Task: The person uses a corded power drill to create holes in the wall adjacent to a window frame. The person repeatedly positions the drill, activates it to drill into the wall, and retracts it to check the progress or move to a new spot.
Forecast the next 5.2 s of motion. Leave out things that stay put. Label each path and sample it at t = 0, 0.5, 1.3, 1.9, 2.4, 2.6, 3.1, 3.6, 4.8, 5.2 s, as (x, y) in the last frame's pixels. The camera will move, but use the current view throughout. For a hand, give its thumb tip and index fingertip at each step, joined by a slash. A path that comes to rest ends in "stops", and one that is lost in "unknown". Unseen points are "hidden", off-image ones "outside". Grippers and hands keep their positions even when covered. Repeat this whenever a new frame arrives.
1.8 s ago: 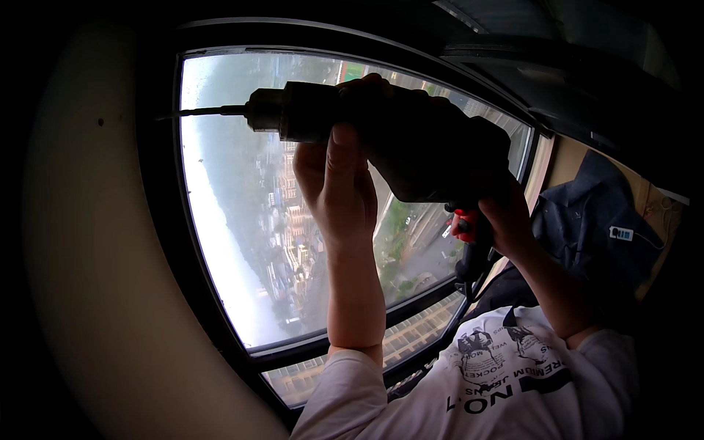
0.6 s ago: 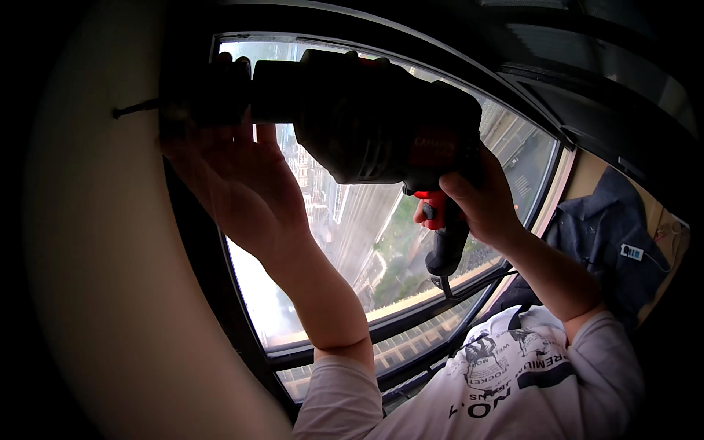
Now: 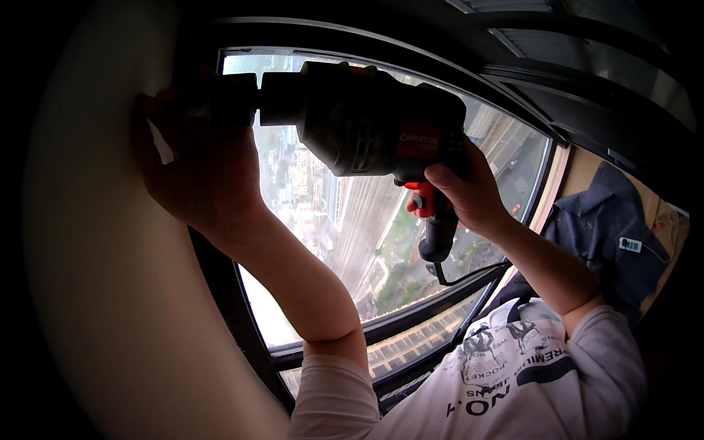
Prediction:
black and red corded power drill: (352, 119) (486, 156) (583, 266) (625, 273) (620, 247) (623, 241) (631, 236) (630, 234) stops
small clear bag of wall plugs and screws: hidden hidden (660, 222) (660, 222) (660, 222) (660, 222) (655, 220) (648, 220) (646, 218) (643, 215)
left hand: (139, 127)/(141, 103) (311, 121)/(330, 83) (571, 198)/(575, 212) (628, 248)/(619, 243) (620, 230)/(614, 229) (621, 222)/(617, 221) (633, 218)/(634, 219) (638, 214)/(639, 217) (637, 211)/(641, 217) (637, 206)/(641, 215)
right hand: (425, 172)/(418, 145) (521, 195)/(505, 170) (556, 291)/(568, 264) (634, 281)/(638, 277) (660, 212)/(665, 209) (661, 218)/(661, 217) (657, 222)/(655, 222) (649, 222)/(648, 218) (642, 223)/(643, 219) (640, 224)/(640, 220)

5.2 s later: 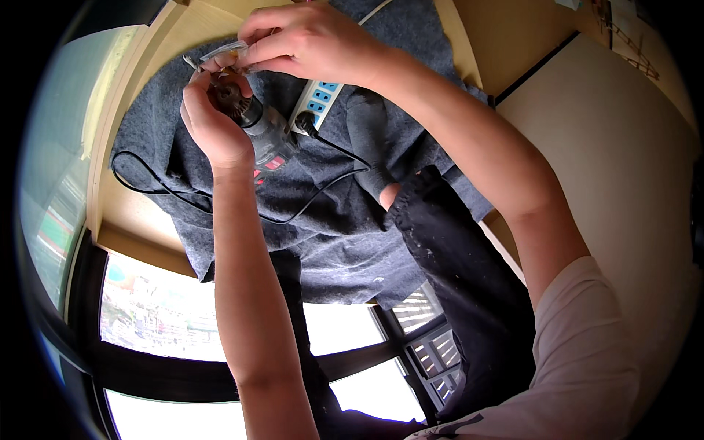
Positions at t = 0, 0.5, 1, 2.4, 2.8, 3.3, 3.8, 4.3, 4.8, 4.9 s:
small clear bag of wall plugs and screws: (223, 58) (223, 53) (267, 63) stops
yellow plastic wall plug: hidden (240, 48) (293, 54) hidden hidden hidden hidden hidden hidden hidden
left hand: (196, 76)/(236, 55) (189, 74)/(226, 49) (209, 108)/(231, 120) unknown
right hand: (260, 68)/(249, 65) (264, 57)/(260, 50) (301, 51)/(302, 45) unknown

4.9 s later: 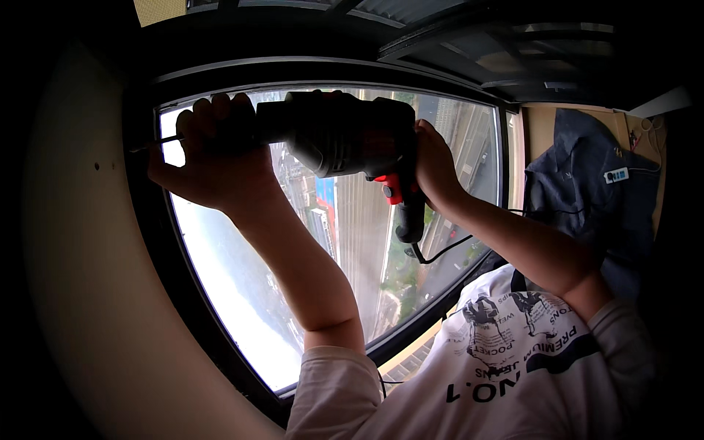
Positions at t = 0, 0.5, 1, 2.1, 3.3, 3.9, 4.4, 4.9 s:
black and red corded power drill: (336, 134) (497, 170) hidden (520, 175) (490, 187) (462, 179) (485, 197) (481, 172)
yellow plastic wall plug: hidden (479, 101) (418, 110) (373, 94) (423, 120) (300, 150) (288, 222) (422, 204)
left hand: (153, 149)/(197, 138) (340, 152)/(393, 176) (375, 137)/(450, 150) (390, 118)/(456, 161) (425, 116)/(444, 90) (304, 148)/(322, 118) (271, 237)/(269, 217) (449, 207)/(435, 193)
right hand: (414, 132)/(402, 140) (502, 113)/(498, 94) (434, 129)/(452, 117) (454, 94)/(451, 72) (460, 135)/(452, 110) (496, 210)/(491, 166) (504, 232)/(514, 190) (498, 224)/(503, 211)

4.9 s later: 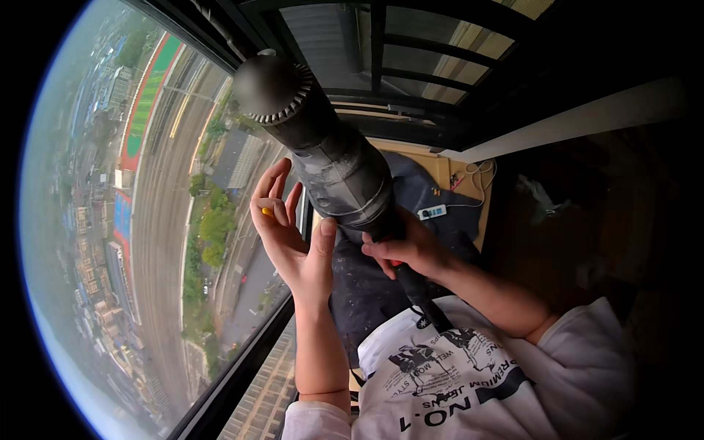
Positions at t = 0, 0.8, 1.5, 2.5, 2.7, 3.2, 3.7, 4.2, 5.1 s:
black and red corded power drill: (347, 181) outside outside hidden hidden hidden hidden hidden hidden
yellow plastic wall plug: (266, 210) (284, 224) (233, 178) (187, 161) (135, 188) (152, 175) (169, 186) (164, 192) (165, 194)
left hand: (319, 216)/(285, 199) (379, 250)/(289, 198) (347, 200)/(229, 153) (293, 198)/(189, 142) (210, 227)/(141, 154) (204, 160)/(159, 143) (197, 169)/(185, 179) (193, 172)/(181, 190) (205, 174)/(183, 196)
right hand: (368, 251)/(368, 235) (248, 130)/(259, 130) (227, 37)/(232, 55) (179, 17)/(209, 35) (140, 12)/(183, 25) (153, 16)/(172, 21) (148, 21)/(170, 21) (149, 29)/(167, 29) (149, 26)/(165, 30)

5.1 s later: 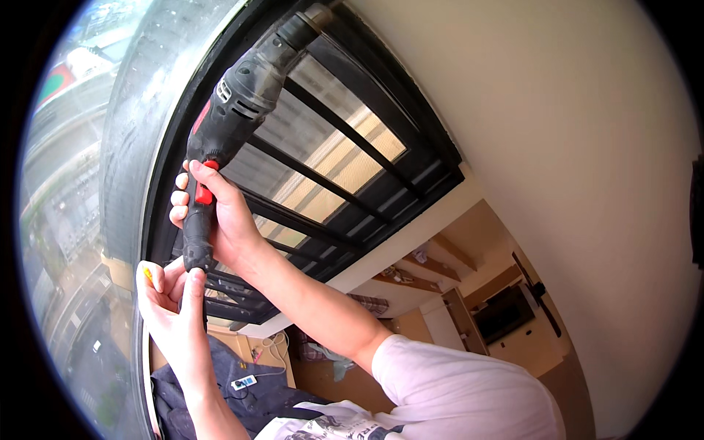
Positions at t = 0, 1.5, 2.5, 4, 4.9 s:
black and red corded power drill: (243, 99) (253, 98) (255, 101) (259, 365) (234, 388)
yellow plastic wall plug: (147, 274) (159, 273) (166, 274) (176, 335) (358, 24)
left hand: (198, 273)/(168, 282) (210, 273)/(180, 282) (213, 272)/(185, 280) (187, 335)/(178, 322) (322, 0)/outside

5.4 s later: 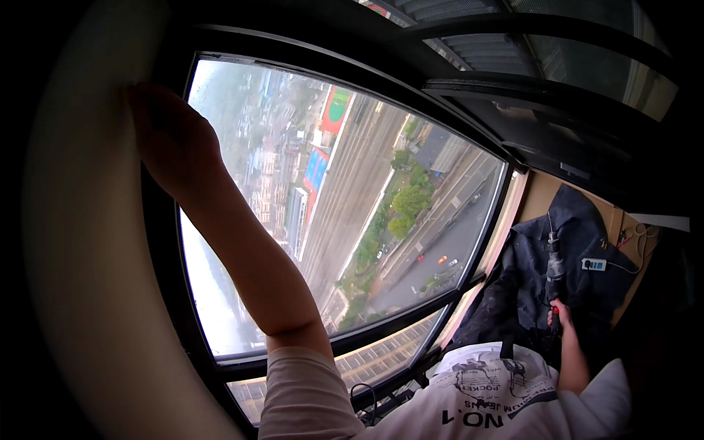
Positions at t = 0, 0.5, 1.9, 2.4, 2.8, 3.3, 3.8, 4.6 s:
black and red corded power drill: (556, 269) (555, 271) (556, 268) (549, 266) (550, 259) (464, 245) (359, 240) (166, 156)
left hand: (130, 107)/(132, 91) (129, 114)/(132, 90) (125, 112)/(132, 97) (117, 126)/(130, 81) (250, 125)/(269, 89) (367, 201)/(413, 215) (360, 300)/(359, 260) (118, 213)/(159, 147)
right hand: (552, 302)/(552, 308) (552, 300)/(551, 308) (549, 293)/(548, 303) (545, 293)/(544, 305) (546, 290)/(547, 293) (513, 258)/(520, 208) (426, 194)/(409, 148) (258, 64)/(253, 55)

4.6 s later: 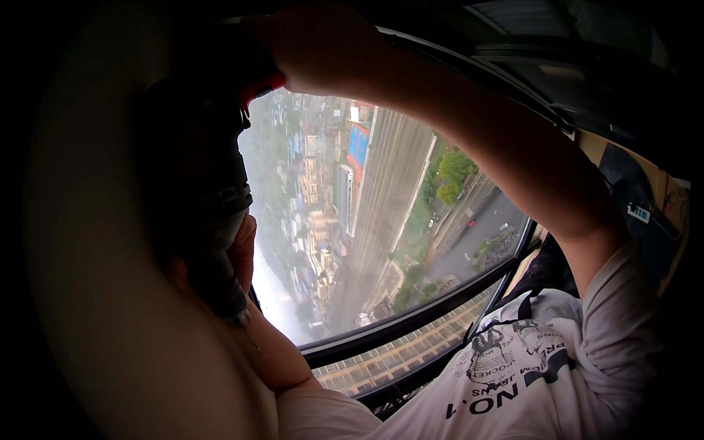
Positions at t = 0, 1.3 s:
black and red corded power drill: (198, 170) (199, 150)
left hand: (157, 239)/(189, 161) (149, 222)/(190, 133)
right hand: (280, 54)/(271, 45) (262, 26)/(282, 17)

